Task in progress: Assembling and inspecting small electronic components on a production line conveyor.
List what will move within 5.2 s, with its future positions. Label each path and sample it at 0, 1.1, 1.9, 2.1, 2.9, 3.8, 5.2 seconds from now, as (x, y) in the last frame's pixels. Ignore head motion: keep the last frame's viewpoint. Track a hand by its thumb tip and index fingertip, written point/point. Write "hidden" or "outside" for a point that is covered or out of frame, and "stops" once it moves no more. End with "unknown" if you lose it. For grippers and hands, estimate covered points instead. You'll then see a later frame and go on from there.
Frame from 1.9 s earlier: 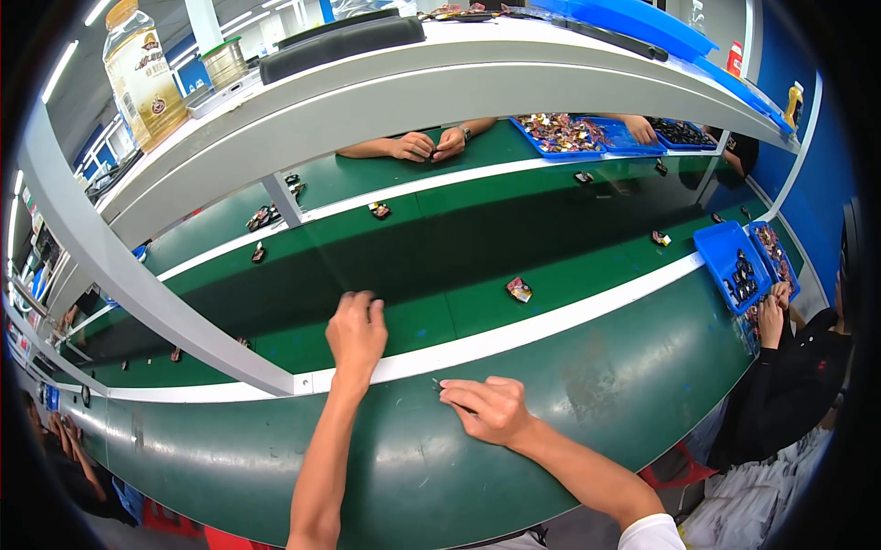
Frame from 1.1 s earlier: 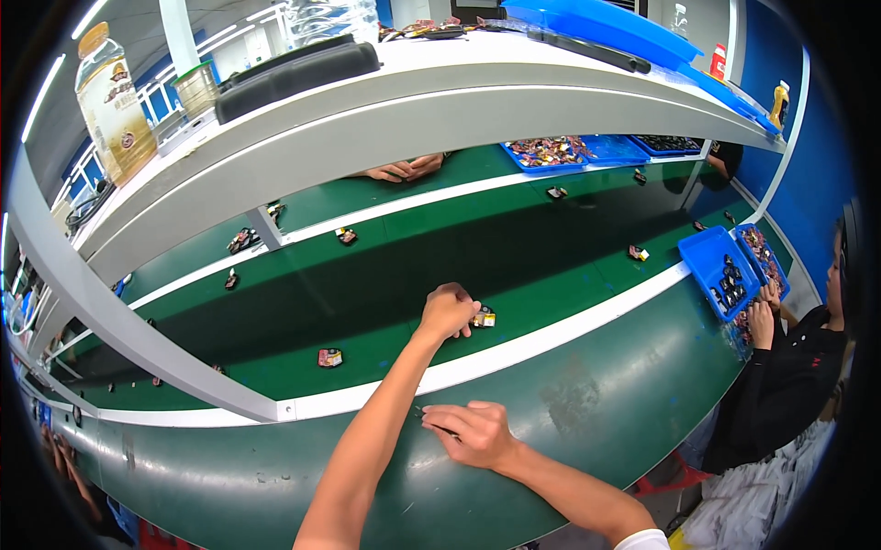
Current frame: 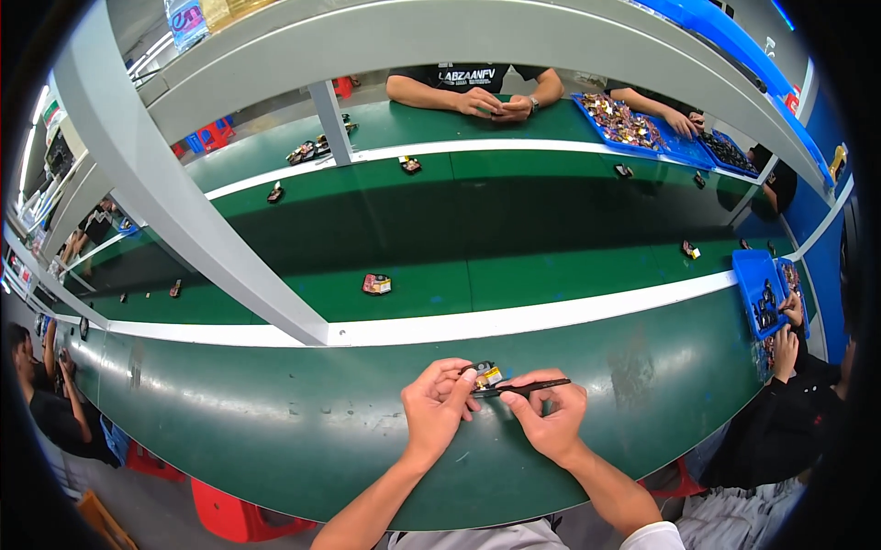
black tweezers: (526, 388) (530, 370) (531, 370) (532, 371) (534, 372) (532, 378) (520, 394)

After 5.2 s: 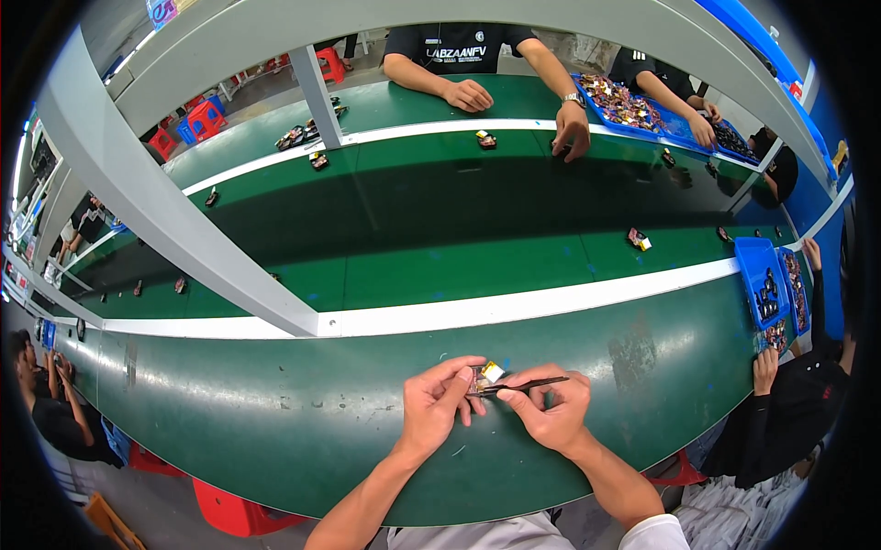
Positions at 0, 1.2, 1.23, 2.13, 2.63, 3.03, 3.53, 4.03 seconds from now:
black tweezers: (523, 386) (520, 402) (520, 402) (506, 394) (521, 376) (517, 370) (512, 371) (519, 367)
small black electronic module with yellow battery: (485, 378) (482, 380) (483, 380) (470, 377) (392, 290) (348, 328) stops
left hand: (469, 370)/(484, 360) (469, 371)/(481, 362) (470, 371)/(481, 362) (459, 352)/(467, 348) (405, 279)/(394, 280) (387, 332)/(386, 329) stops
right hand: (505, 389)/(513, 383) (501, 397)/(501, 398) (501, 397)/(501, 397) (499, 390)/(502, 392) (506, 377)/(512, 373) (501, 370)/(507, 364) (499, 370)/(504, 364) (507, 365)/(512, 358)

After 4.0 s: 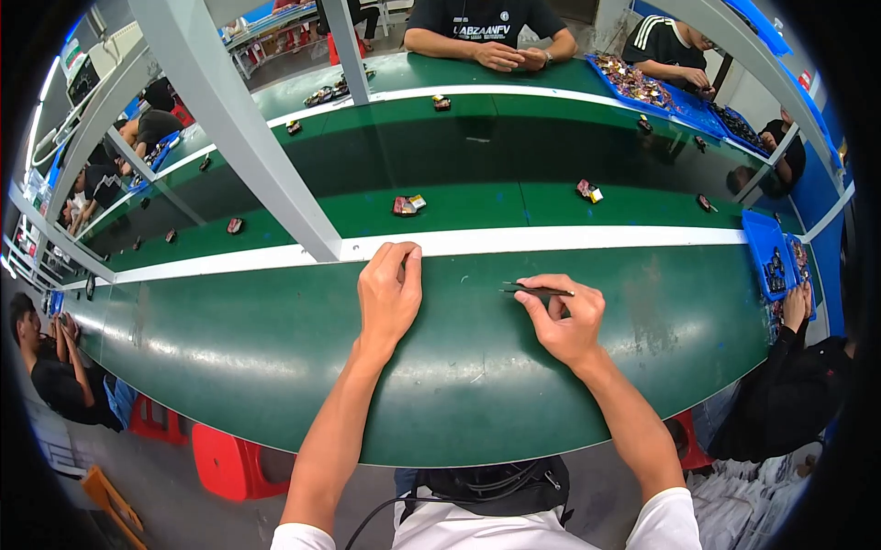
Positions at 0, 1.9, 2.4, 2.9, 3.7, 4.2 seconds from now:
black tweezers: (537, 291) (549, 280) (547, 282) (545, 284) (564, 284) (561, 286)
small black electronic module with yellow battery: (588, 191) (588, 191) (588, 191) (588, 191) (588, 191) (549, 182)
left hand: (414, 251)/(415, 252) (436, 251)/(435, 248) (435, 252)/(435, 250) (433, 255)/(432, 253) (476, 185)/(477, 182) (517, 187)/(512, 191)

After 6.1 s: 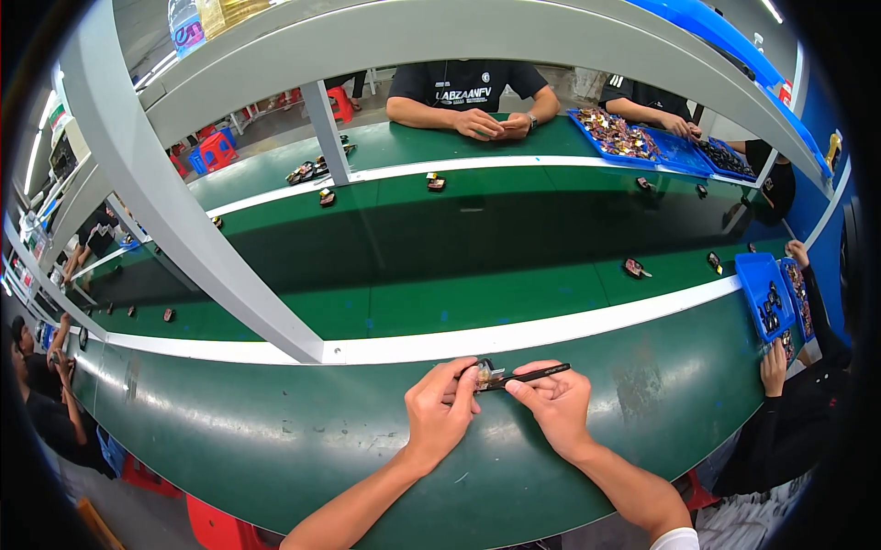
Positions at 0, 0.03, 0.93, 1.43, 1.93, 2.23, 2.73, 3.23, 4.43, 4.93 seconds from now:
black tweezers: (529, 375) (529, 376) (535, 376) (537, 379) (536, 390) (537, 391) (535, 392) (531, 398) (527, 392) (517, 389)
small black electronic module with yellow battery: (486, 377) (487, 377) (494, 379) (499, 381) (498, 385) (499, 384) (498, 384) (496, 384) (484, 349) (388, 283)
left hand: (476, 373)/(478, 362) (475, 373)/(477, 362) (483, 379)/(484, 364) (483, 379)/(488, 364) (484, 381)/(494, 369) (484, 381)/(494, 367) (482, 380)/(493, 367) (482, 379)/(491, 367) (467, 340)/(472, 338) (480, 252)/(478, 248)
right hand: (514, 385)/(520, 371) (513, 385)/(519, 372) (518, 384)/(523, 373) (522, 384)/(529, 373) (517, 392)/(524, 388) (515, 394)/(521, 389) (514, 395)/(522, 389) (511, 401)/(519, 394) (514, 390)/(520, 389) (507, 388)/(512, 385)

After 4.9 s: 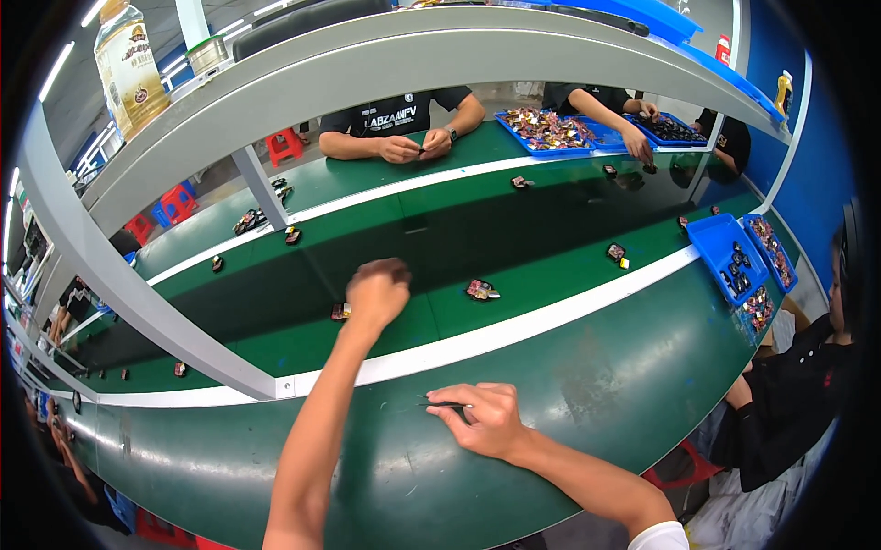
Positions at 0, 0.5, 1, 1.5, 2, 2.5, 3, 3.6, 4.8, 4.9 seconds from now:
black tweezers: (446, 404) (441, 407) (465, 385) (468, 388) (470, 383) (471, 382) (476, 380) (473, 387) stops
small black electronic module with yellow battery: (480, 290) (467, 293) (395, 393) (382, 394) stops
left hand: (404, 275)/(402, 272) (460, 286)/(453, 287) (411, 379)/(413, 373) (416, 382)/(417, 376) stops
right hand: (437, 404)/(440, 401) (432, 409)/(437, 403) (450, 396)/(455, 386) (453, 397)/(459, 386) (453, 392)/(458, 380) (452, 391)/(458, 381) (455, 393)/(460, 381) (449, 396)/(456, 387) stops

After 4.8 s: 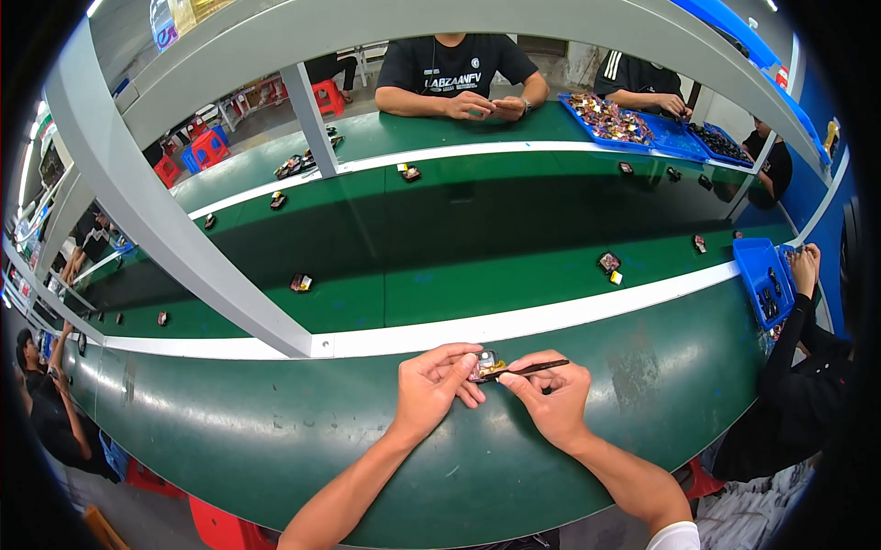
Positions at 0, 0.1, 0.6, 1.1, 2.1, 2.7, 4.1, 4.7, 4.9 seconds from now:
black tweezers: (530, 368) (530, 367) (531, 369) (527, 372) (519, 389) (513, 380) (500, 379) (526, 353) (529, 356)
small black electronic module with yellow battery: (486, 366) (486, 366) (486, 367) (485, 366) (486, 368) (483, 357) (368, 277) stops
small black electronic module with yellow battery: (610, 265) (610, 265) (610, 265) (610, 265) (610, 265) (610, 265) (559, 287) (487, 366) (477, 362)
left hand: (471, 358)/(480, 349) (470, 358)/(480, 348) (470, 359)/(480, 350) (468, 357)/(478, 350) (478, 366)/(481, 353) (475, 350)/(480, 342) (519, 279)/(511, 276) (454, 343)/(458, 343) (461, 350)/(461, 350)
right hand: (506, 375)/(513, 367) (505, 374)/(512, 366) (505, 376)/(512, 367) (507, 375)/(513, 369) (500, 386)/(503, 387) (498, 376)/(503, 374) (487, 379)/(496, 371) (507, 364)/(515, 353) (512, 362)/(519, 353)

